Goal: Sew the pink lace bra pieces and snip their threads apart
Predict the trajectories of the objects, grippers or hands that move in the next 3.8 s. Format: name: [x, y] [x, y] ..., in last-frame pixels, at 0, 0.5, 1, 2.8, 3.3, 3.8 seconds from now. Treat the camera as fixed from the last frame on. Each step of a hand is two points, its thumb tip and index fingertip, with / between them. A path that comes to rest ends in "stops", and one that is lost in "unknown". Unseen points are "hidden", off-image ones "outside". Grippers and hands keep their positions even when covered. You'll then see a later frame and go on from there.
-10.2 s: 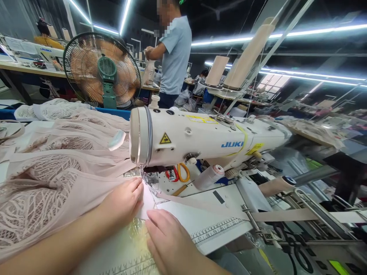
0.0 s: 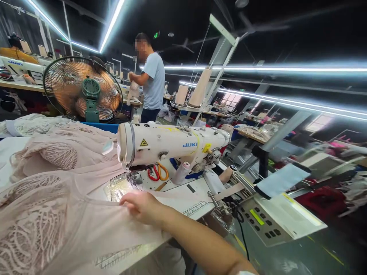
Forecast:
pink lace bra piece: [52, 225] [82, 192] [76, 195] [47, 209] [58, 206] [57, 205]
right hand: [128, 209]/[120, 206] [119, 208]/[121, 207] [136, 232]/[137, 224] [128, 229]/[125, 211] [122, 230]/[122, 209] [124, 230]/[123, 210]

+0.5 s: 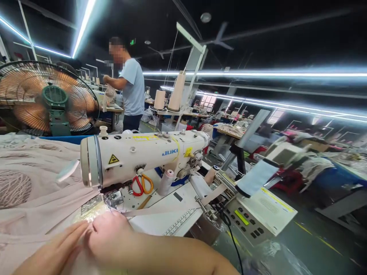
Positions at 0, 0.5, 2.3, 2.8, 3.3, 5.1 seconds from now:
pink lace bra piece: [34, 237] [23, 244] outside outside outside outside
right hand: [91, 245]/[95, 241] [114, 274]/[116, 260] [103, 272]/[99, 247] outside/[96, 245] outside/[96, 247] outside/[98, 258]

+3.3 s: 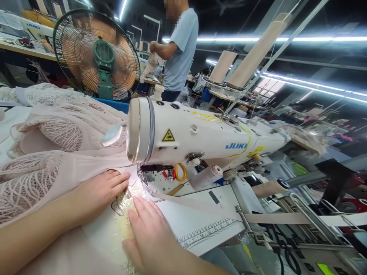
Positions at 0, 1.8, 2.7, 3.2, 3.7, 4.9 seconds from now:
pink lace bra piece: [46, 199] [39, 223] [44, 219] [51, 219] [55, 208] [58, 218]
left hand: [112, 190]/[129, 186] [109, 182]/[123, 177] [119, 176]/[115, 184] unknown
right hand: [126, 240]/[126, 213] [117, 237]/[128, 224] [105, 259]/[106, 214] [107, 260]/[106, 216] [107, 259]/[104, 215] [118, 253]/[109, 217]

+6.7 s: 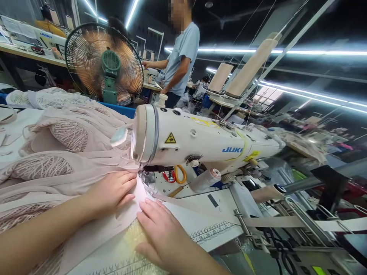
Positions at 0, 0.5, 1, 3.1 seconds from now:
pink lace bra piece: [57, 199] [62, 194] [64, 188] [39, 194]
left hand: [134, 193]/[137, 183] [133, 191]/[138, 181] [134, 183]/[136, 176] [46, 216]/[54, 198]
right hand: [135, 251]/[136, 216] [134, 250]/[136, 214] [130, 239]/[136, 205] unknown

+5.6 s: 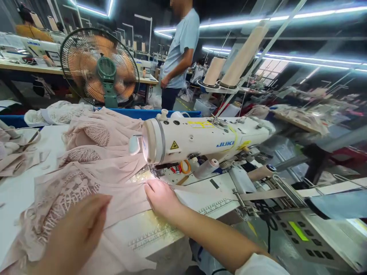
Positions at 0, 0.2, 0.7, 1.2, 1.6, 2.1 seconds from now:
pink lace bra piece: [72, 206] [77, 212] [78, 210] [79, 204] [85, 203] [87, 199]
left hand: [103, 209]/[109, 198] [153, 197]/[154, 185] [153, 186]/[151, 175] [152, 180]/[150, 174] [148, 198]/[158, 189] [146, 192]/[153, 186]
right hand: [149, 194]/[145, 192] [148, 199]/[144, 187] [160, 222]/[157, 205] [152, 223]/[153, 200] [145, 214]/[148, 191] [152, 215]/[149, 204]

